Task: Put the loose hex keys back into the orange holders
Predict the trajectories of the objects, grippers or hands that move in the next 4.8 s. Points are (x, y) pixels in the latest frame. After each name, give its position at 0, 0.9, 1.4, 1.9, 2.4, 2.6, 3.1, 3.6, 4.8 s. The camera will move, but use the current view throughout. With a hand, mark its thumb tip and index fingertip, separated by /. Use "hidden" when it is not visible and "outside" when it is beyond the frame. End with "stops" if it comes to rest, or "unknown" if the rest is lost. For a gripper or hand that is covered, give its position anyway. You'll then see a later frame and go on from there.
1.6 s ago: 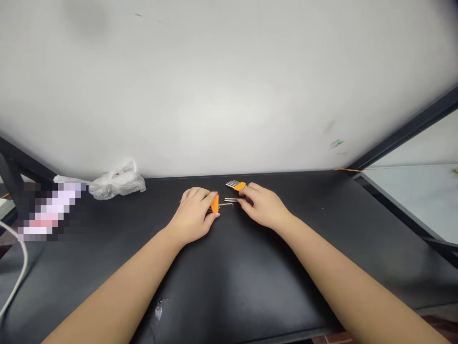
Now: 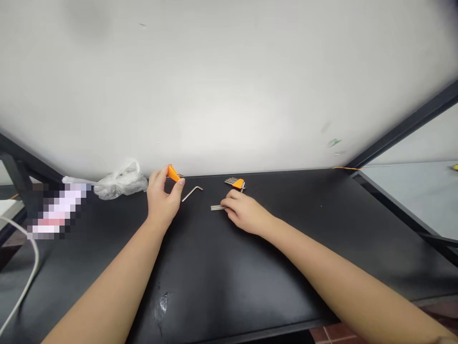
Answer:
orange hex key holder: (173, 174) (199, 188) (226, 210) (240, 214) (253, 229) (253, 235) (242, 226) (230, 217) (252, 237)
medium silver hex key: hidden hidden hidden hidden hidden hidden (259, 231) (245, 212) hidden
left hand: (183, 181)/(175, 167) (204, 199)/(202, 181) (228, 222)/(232, 205) (241, 224)/(246, 207) (253, 239)/(257, 225) (255, 247)/(258, 232) (243, 237)/(248, 218) (232, 227)/(236, 208) (253, 249)/(256, 227)
right hand: (230, 209)/(223, 208) (244, 211)/(236, 207) (236, 215)/(232, 218) (250, 221)/(249, 222) (267, 234)/(260, 237) (269, 238)/(262, 243) (274, 229)/(267, 229) (255, 209)/(256, 209) (255, 221)/(249, 218)

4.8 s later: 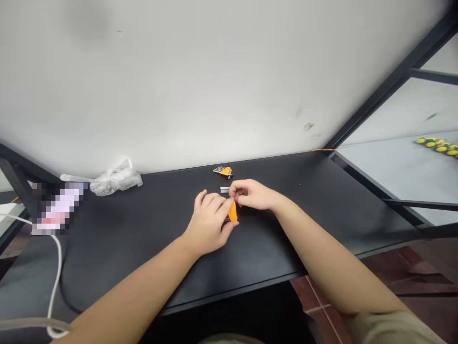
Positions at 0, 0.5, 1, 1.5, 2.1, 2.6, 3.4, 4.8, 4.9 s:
orange hex key holder: (233, 212) (222, 201) (213, 195) (190, 181) (203, 182) (225, 203) (202, 189) (135, 167) (143, 170)
left hand: (234, 221)/(237, 203) (224, 210)/(224, 194) (214, 202)/(216, 186) (194, 187)/(189, 174) (208, 190)/(203, 173) (228, 213)/(232, 195) (204, 196)/(205, 181) (146, 172)/(137, 163) unknown
right hand: (237, 200)/(232, 198) (235, 209)/(231, 210) (239, 199)/(240, 199) (236, 194)/(238, 190) (237, 195)/(233, 190) (239, 189)/(233, 186) (234, 197)/(234, 199) (243, 190)/(241, 190) (246, 192)/(244, 191)

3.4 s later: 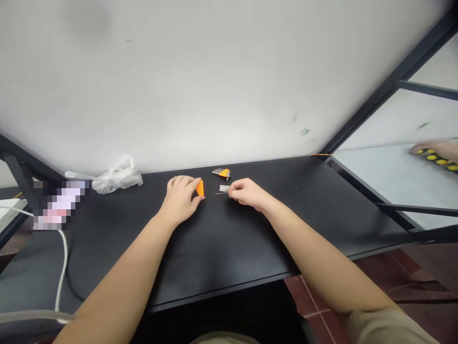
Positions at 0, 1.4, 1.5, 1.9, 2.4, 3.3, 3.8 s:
orange hex key holder: (200, 188) (137, 166) (145, 169) (175, 180) (190, 187) (196, 190) (194, 189)
largest silver hex key: hidden (229, 189) (233, 187) (233, 185) (205, 179) hidden hidden
left hand: (202, 196)/(203, 181) (147, 171)/(139, 162) unknown
right hand: (231, 197)/(231, 199) (240, 191)/(238, 191) (243, 193)/(241, 192) (243, 188)/(241, 186) (215, 177)/(210, 178) (210, 188)/(198, 186) (236, 191)/(234, 192)

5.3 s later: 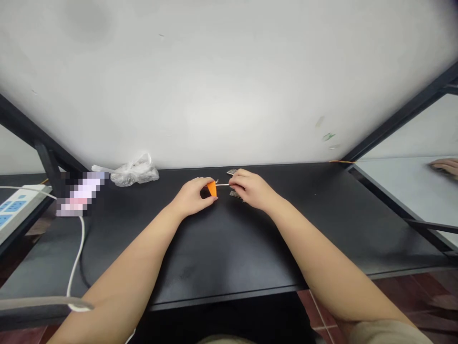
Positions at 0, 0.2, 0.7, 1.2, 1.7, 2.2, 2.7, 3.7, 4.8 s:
medium silver hex key: hidden hidden hidden hidden (235, 186) (225, 188) hidden hidden hidden
left hand: (215, 198)/(216, 182) (215, 198)/(216, 182) (220, 202)/(223, 190) (218, 200)/(220, 186) stops
right hand: (236, 186)/(230, 189) (236, 186)/(230, 189) (228, 191)/(224, 193) (247, 193)/(246, 194) (244, 192)/(244, 193) (236, 190)/(231, 193) (235, 191)/(234, 192) (237, 194)/(234, 195) (237, 189)/(238, 190)

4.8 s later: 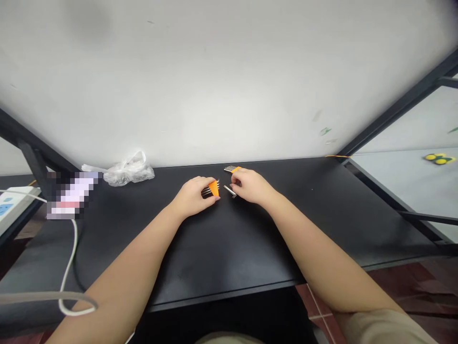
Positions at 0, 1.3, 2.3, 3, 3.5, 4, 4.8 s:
right hand: (234, 186)/(236, 187) (236, 193)/(232, 194) (228, 192)/(222, 194) (225, 191)/(223, 192) (223, 189)/(223, 191) (236, 189)/(236, 190) (234, 193)/(231, 195)

